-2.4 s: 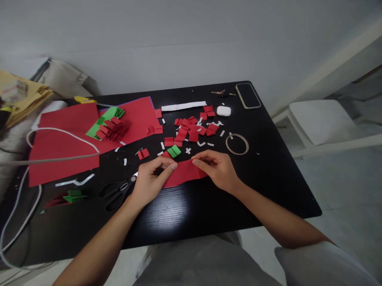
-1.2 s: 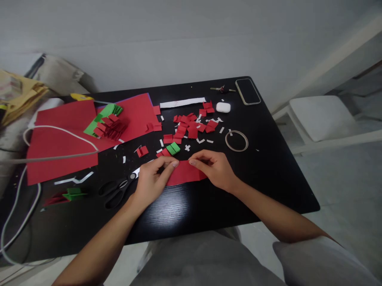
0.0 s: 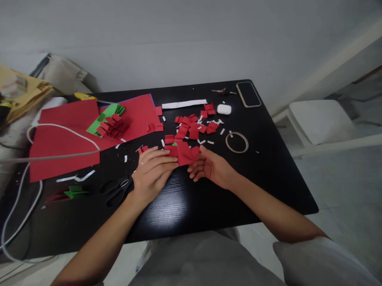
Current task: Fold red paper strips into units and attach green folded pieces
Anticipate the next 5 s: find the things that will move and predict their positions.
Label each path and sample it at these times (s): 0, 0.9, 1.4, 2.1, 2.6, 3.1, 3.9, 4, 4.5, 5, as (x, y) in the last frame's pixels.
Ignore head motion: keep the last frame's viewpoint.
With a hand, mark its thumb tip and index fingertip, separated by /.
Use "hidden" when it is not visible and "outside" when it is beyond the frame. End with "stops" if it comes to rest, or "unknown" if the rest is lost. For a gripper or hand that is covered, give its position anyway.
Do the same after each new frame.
folded red paper strip: (183, 154) (180, 157) (187, 166) (187, 166) (187, 167) (186, 167) (187, 166) (188, 167) (194, 172) (195, 170)
left hand: (173, 167)/(179, 168) (186, 166)/(181, 170) (175, 179)/(162, 175) (188, 190)/(191, 173) (190, 193)/(195, 175) (192, 194)/(195, 176) (193, 195)/(194, 178) (193, 196)/(195, 177) (182, 201)/(188, 186) (186, 203)/(189, 186)
right hand: (197, 145)/(191, 163) (188, 164)/(190, 160) (205, 170)/(201, 158) (202, 184)/(193, 176) (202, 186)/(195, 177) (214, 178)/(210, 171) (198, 192)/(190, 180) (197, 190)/(190, 176) (194, 190)/(192, 178) (193, 193)/(185, 179)

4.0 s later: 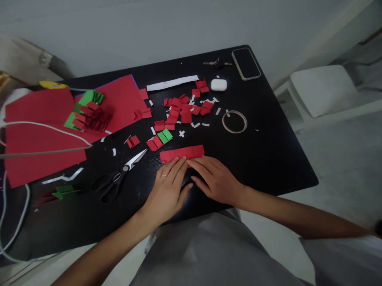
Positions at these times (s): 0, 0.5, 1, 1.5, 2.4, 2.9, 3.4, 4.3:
folded red paper strip: (182, 154) (190, 158) (190, 156) (190, 157) (190, 159) (200, 193) (207, 177) (178, 161)
left hand: (190, 183)/(191, 164) (180, 189)/(184, 173) (184, 191)/(186, 173) (180, 186)/(177, 166) (185, 186)/(185, 166) (162, 170)/(168, 166) (174, 153)/(181, 151) (171, 147)/(171, 146)
right hand: (194, 177)/(185, 163) (190, 177)/(188, 165) (191, 180)/(180, 167) (190, 179)/(182, 166) (200, 175)/(195, 163) (206, 216)/(196, 193) (217, 175)/(211, 179) (181, 145)/(180, 143)

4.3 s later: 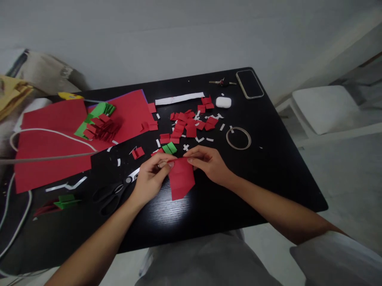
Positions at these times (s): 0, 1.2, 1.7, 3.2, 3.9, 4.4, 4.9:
folded red paper strip: (181, 176) (189, 163) (181, 157) (183, 174) (181, 178) (178, 175) (193, 174)
left hand: (176, 162)/(175, 160) (177, 166)/(174, 170) (179, 165)/(173, 165) (171, 165)/(177, 166) (176, 165)/(175, 168) (171, 160)/(171, 165) (181, 170)/(178, 173)
right hand: (186, 160)/(184, 158) (187, 159)/(189, 151) (185, 162)/(188, 145) (190, 155)/(182, 158) (183, 164)/(183, 166) (184, 160)/(186, 162) (184, 158)/(187, 161)

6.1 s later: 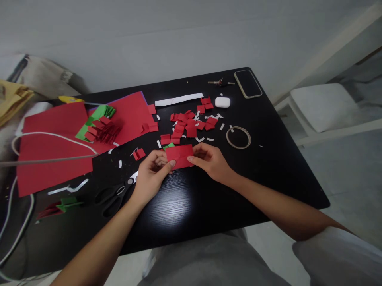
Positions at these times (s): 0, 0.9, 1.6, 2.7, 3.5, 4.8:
left hand: (177, 162)/(170, 160) (177, 164)/(167, 156) (178, 167)/(166, 158) (178, 164)/(178, 158) (174, 165)/(178, 163) (178, 165)/(171, 162)
right hand: (186, 160)/(191, 156) (184, 166)/(185, 153) (185, 165)/(183, 159) (185, 162)/(183, 154) (191, 162)/(186, 160) (185, 161)/(187, 155)

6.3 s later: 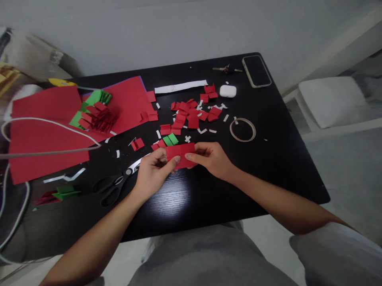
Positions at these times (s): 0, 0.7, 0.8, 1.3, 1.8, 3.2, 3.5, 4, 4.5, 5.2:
left hand: (181, 156)/(176, 164) (181, 158)/(179, 161) (180, 157)/(179, 160) (182, 160)/(179, 160) (182, 157)/(180, 161) (175, 154)/(169, 163) (175, 155)/(172, 160) (179, 158)/(178, 158) (178, 157)/(177, 159) (175, 155)/(174, 155)
right hand: (184, 157)/(185, 156) (183, 160)/(184, 159) (183, 158)/(185, 158) (183, 159)/(182, 154) (184, 157)/(183, 153) (185, 156)/(192, 145) (184, 159)/(186, 144) (184, 160)/(188, 155) (184, 157)/(187, 156) (186, 151)/(190, 152)

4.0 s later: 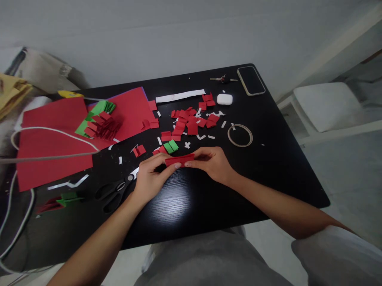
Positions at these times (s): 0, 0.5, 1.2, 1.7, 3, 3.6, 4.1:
folded red paper strip: (180, 160) (179, 161) (178, 157) (178, 154) (181, 156) (189, 164) (184, 161)
left hand: (179, 164)/(178, 164) (179, 163)/(178, 164) (175, 161)/(175, 161) (173, 161)/(175, 154) (181, 166)/(172, 148) (182, 166)/(179, 156) (180, 164)/(177, 157)
right hand: (184, 166)/(187, 161) (184, 162)/(187, 161) (185, 157)/(190, 158) (187, 163)/(187, 154) (187, 156)/(194, 146) (183, 166)/(181, 163) (185, 161)/(186, 155)

